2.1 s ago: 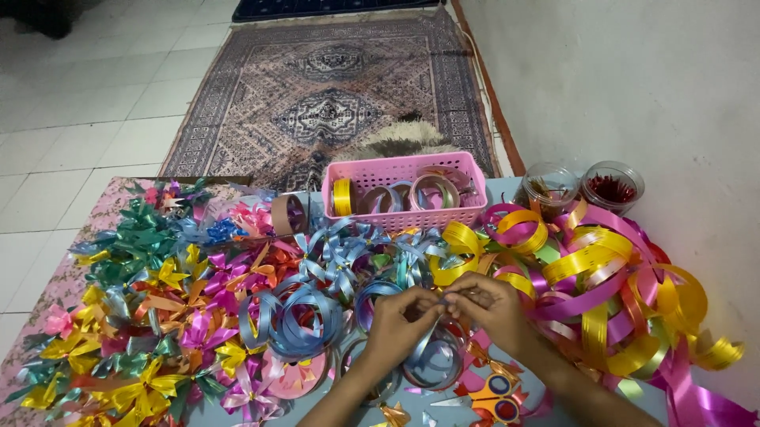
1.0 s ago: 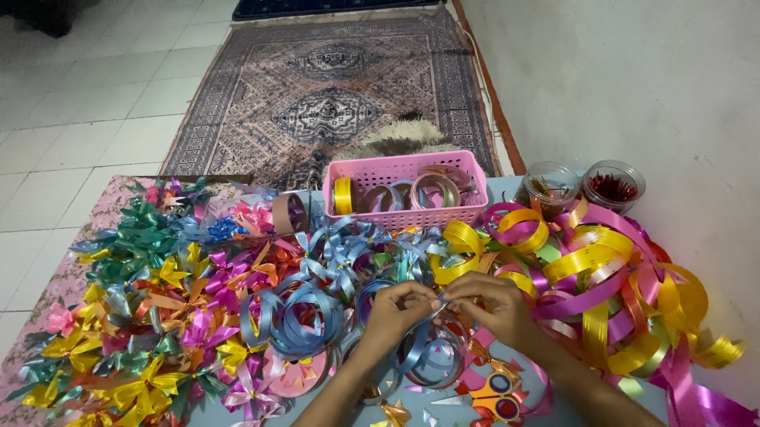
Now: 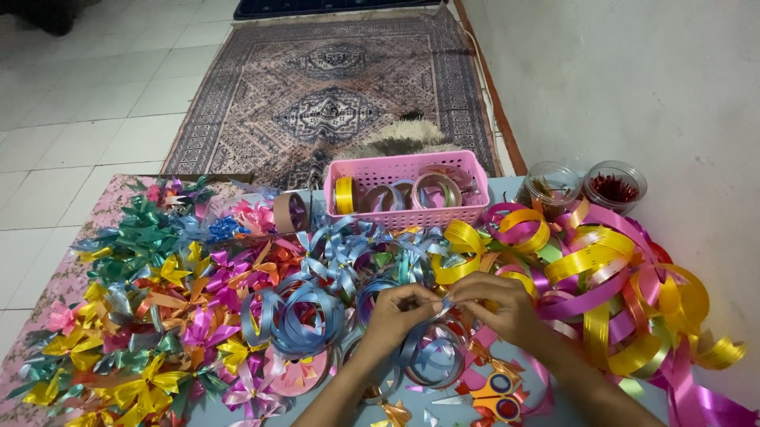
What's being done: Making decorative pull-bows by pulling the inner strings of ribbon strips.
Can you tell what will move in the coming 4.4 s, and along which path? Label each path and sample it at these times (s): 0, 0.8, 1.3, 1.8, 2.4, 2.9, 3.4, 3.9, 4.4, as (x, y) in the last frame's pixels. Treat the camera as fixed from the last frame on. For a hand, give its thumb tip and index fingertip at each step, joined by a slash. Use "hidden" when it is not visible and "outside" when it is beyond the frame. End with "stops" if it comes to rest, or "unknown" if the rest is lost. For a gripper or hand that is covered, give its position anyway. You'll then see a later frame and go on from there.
light blue ribbon strip: (443, 307) (441, 309) (443, 309) (439, 309) (430, 303) (427, 299) (423, 295) (426, 298) (432, 304)
orange-handled scissors: (487, 397) (487, 397) (487, 397) (487, 397) (487, 397) (481, 397) (488, 364) (453, 325) (451, 323)
left hand: (440, 308)/(440, 305) (437, 310)/(438, 309) (443, 314)/(437, 303) (436, 309)/(438, 302) (432, 301)/(434, 296) (432, 295)/(432, 292) (423, 289)/(425, 286) (426, 292)/(428, 289) (433, 295)/(434, 298)
right hand: (458, 308)/(452, 302) (453, 304)/(449, 296) (452, 304)/(451, 300) (447, 306)/(447, 272) (480, 365)/(476, 362) (490, 400)/(482, 386) (513, 386)/(485, 352) (458, 344)/(452, 308) (452, 344)/(450, 312)

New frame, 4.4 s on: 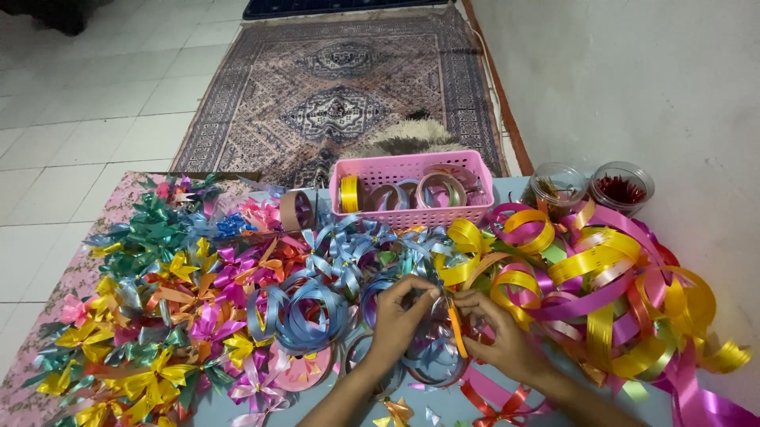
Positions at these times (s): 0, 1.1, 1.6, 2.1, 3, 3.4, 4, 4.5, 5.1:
light blue ribbon strip: (436, 301) (437, 303) (435, 296) (428, 288) (461, 279) (446, 244) (438, 223) (412, 210) (424, 211)
orange-handled scissors: (455, 320) (456, 320) (460, 316) (495, 305) (502, 327) stops
left hand: (436, 293)/(437, 295) (437, 292)/(437, 295) (433, 292)/(434, 292) (434, 292)/(425, 287) (456, 286)/(451, 266) (424, 243)/(435, 231) (405, 254)/(425, 225) (429, 243)/(430, 232) (428, 225)/(448, 210)
right hand: (456, 341)/(454, 310) (464, 339)/(457, 313) (463, 333)/(459, 307) (506, 324)/(499, 294) (470, 275)/(461, 268) (483, 246)/(488, 237) (497, 226)/(487, 220) (494, 224)/(490, 215) (448, 251)/(454, 250)

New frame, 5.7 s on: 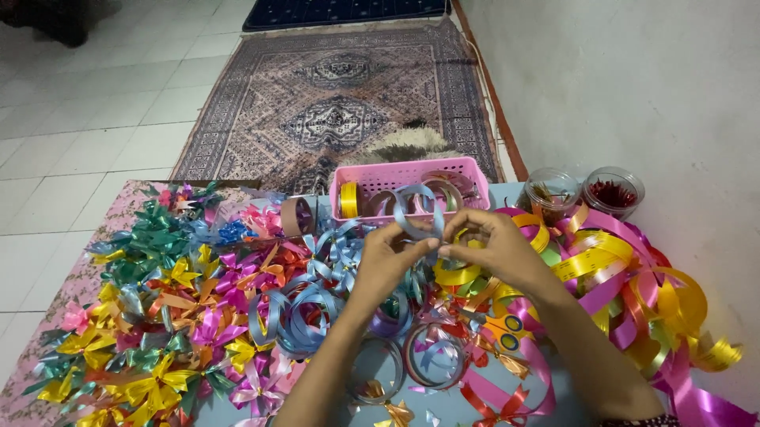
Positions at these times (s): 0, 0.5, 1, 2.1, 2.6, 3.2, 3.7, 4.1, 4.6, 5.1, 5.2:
light blue ribbon strip: (419, 213) (425, 232) (429, 237) (439, 240) (430, 245) (432, 249) (430, 249) (439, 240) (439, 252) stops
left hand: (437, 248)/(430, 231) (436, 257)/(434, 229) (438, 261)/(433, 246) (439, 267)/(442, 258) (422, 260)/(435, 241) (427, 257)/(438, 243) (422, 258)/(431, 243) (430, 260)/(436, 251) (434, 254)/(445, 251) (431, 254)/(436, 245) (432, 253)/(437, 243)
right hand: (445, 256)/(441, 239) (451, 254)/(447, 240) (450, 251)/(447, 239) (454, 228)/(449, 238) (440, 240)/(435, 235) (440, 245)/(440, 234) (445, 247)/(441, 236) (452, 234)/(448, 242) (447, 251)/(450, 244) stops

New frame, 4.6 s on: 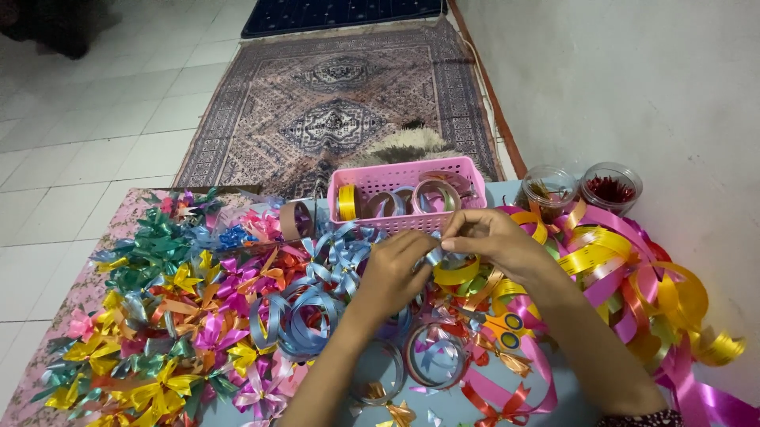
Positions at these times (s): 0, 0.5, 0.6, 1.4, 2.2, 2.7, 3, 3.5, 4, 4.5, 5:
left hand: (431, 253)/(441, 250) (428, 253)/(432, 244) (429, 252)/(433, 242) (437, 259)/(438, 248) (429, 260)/(436, 255) (427, 258)/(435, 256) (419, 252)/(425, 248) stops
right hand: (444, 250)/(447, 243) (442, 246)/(440, 237) (443, 248)/(440, 239) (443, 249)/(437, 241) (447, 253)/(442, 245) (452, 251)/(450, 248) (492, 205)/(490, 207) (516, 185)/(530, 191) (531, 175)/(544, 200) (538, 171)/(543, 194) (530, 176)/(542, 204)

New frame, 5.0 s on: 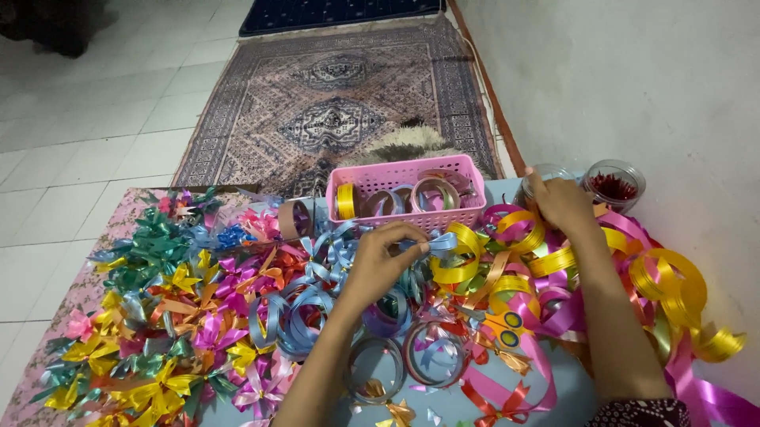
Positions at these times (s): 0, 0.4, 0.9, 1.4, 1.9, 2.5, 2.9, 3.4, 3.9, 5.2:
light blue ribbon strip: (441, 243) (439, 242) (437, 235) (438, 241) (442, 241) (442, 242) (442, 240) (441, 239) (446, 248) (438, 228)
gold twist tie: hidden (555, 175) (543, 174) (450, 256) (434, 242) (427, 233) (423, 234) (421, 227) (426, 237) (412, 223)
right hand: (529, 173)/(541, 201) (557, 172)/(555, 168) (544, 170)/(549, 155) (457, 243)/(447, 234) (440, 251)/(428, 230) (437, 250)/(432, 237) (437, 253)/(429, 239) (434, 253)/(427, 235) (436, 259)/(435, 246) (440, 244)/(440, 212)

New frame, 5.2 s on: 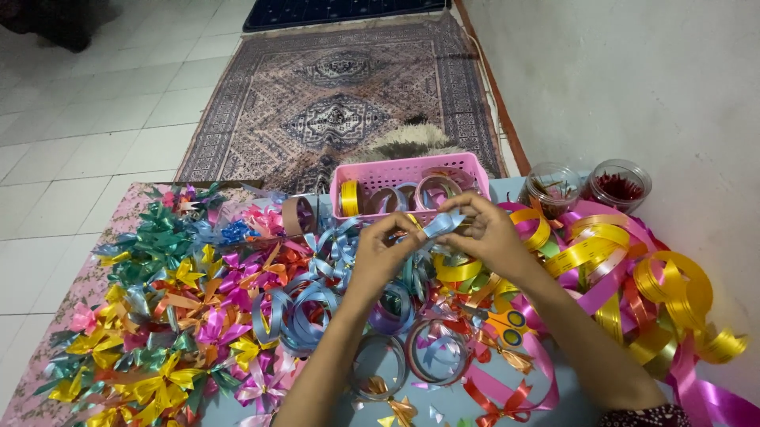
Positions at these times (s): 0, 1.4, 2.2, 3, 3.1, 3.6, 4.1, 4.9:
light blue ribbon strip: (441, 225) (445, 235) (445, 241) (445, 241) (445, 238) (443, 239) (442, 241) (431, 243)
gold twist tie: (414, 221) (431, 226) (435, 231) (430, 234) (428, 231) (425, 227) (430, 234) (428, 225)
left hand: (426, 238)/(418, 239) (434, 244)/(432, 248) (432, 246)/(435, 240) (435, 248)/(436, 242) (432, 249)/(433, 242) (427, 246)/(428, 240) (428, 245)/(427, 239) (430, 236)/(429, 231)
right hand: (443, 242)/(443, 210) (447, 245)/(433, 229) (440, 233)/(435, 233) (436, 243)/(430, 230) (438, 249)/(431, 226) (442, 252)/(434, 233) (442, 249)/(437, 235) (438, 240)/(438, 239)

